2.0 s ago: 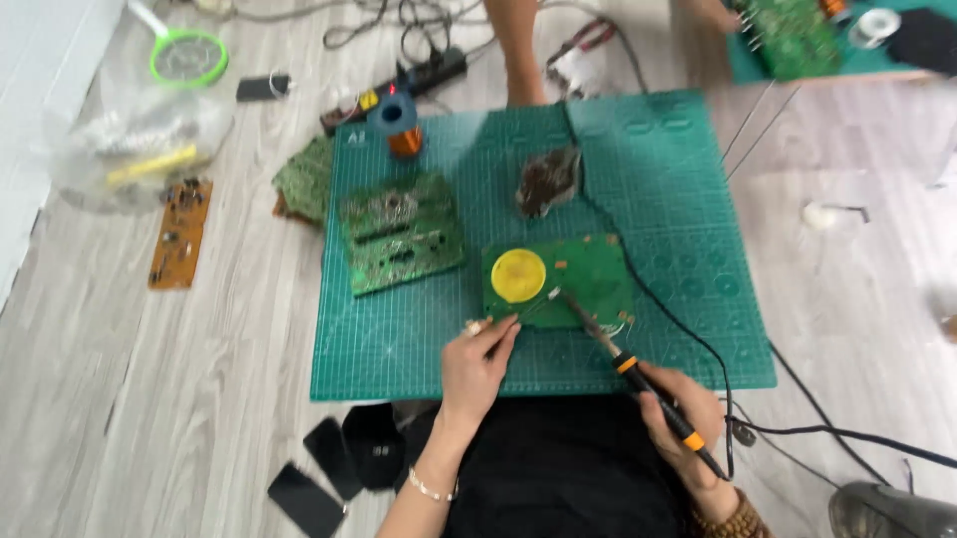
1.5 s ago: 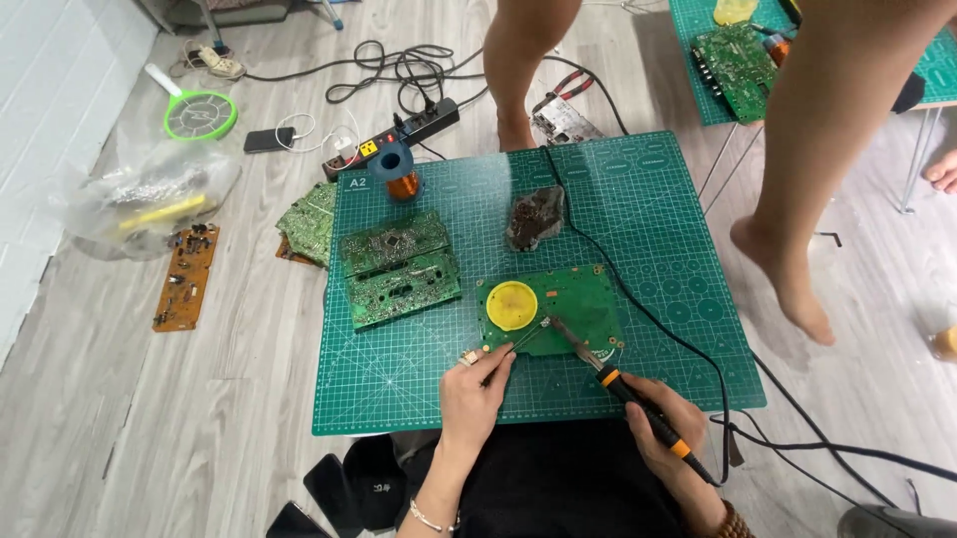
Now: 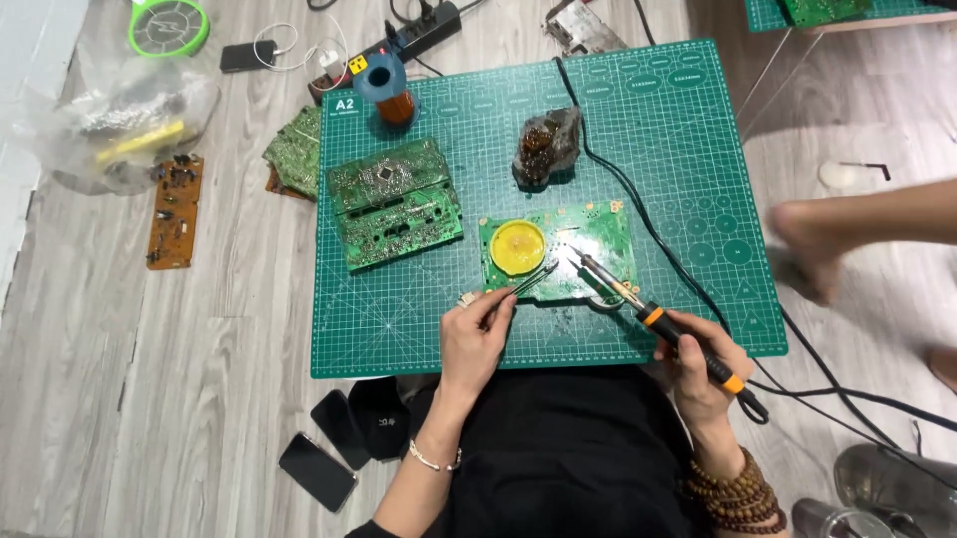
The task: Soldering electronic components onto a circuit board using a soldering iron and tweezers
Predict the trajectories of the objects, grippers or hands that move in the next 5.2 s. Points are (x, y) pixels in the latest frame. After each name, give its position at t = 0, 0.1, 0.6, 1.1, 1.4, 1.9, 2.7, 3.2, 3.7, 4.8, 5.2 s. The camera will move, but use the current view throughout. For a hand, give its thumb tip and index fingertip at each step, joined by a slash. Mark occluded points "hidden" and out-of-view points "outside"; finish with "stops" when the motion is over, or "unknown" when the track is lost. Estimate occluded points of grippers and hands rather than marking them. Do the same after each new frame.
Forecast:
black and orange soldering iron: (655, 317) (653, 317) (654, 328) (649, 326) (650, 326) (649, 327) (646, 332) (653, 330) (659, 339) (644, 346) (642, 347)
right hand: (683, 333)/(671, 313) (683, 332)/(669, 315) (691, 339)/(671, 326) (683, 337)/(664, 326) (683, 338)/(664, 325) (682, 339)/(664, 326) (676, 347)/(661, 334) (686, 351)/(670, 330) (694, 354)/(678, 335) (671, 362)/(660, 344) (669, 364)/(658, 347)

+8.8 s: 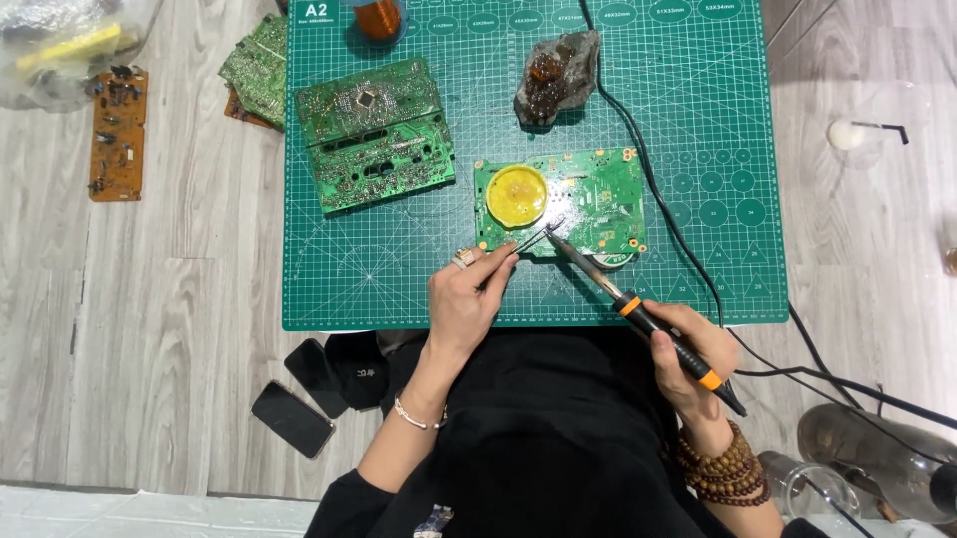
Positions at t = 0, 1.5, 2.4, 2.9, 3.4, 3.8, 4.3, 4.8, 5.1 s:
black and orange soldering iron: (632, 308) (660, 292) (662, 294) (646, 301) stops
right hand: (655, 330)/(645, 310) (687, 314)/(676, 294) (692, 315)/(680, 295) (672, 326)/(660, 305) (668, 324)/(658, 304) stops

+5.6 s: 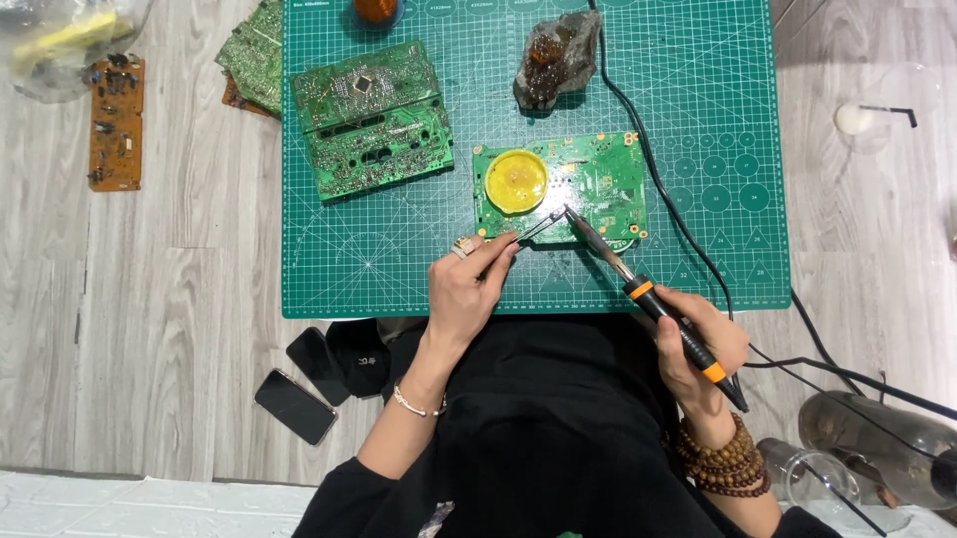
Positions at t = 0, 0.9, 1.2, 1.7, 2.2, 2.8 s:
right hand: (663, 316)/(656, 295) (658, 320)/(651, 299) (653, 321)/(647, 301) (654, 321)/(649, 300) (640, 322)/(646, 298) (646, 320)/(651, 296)

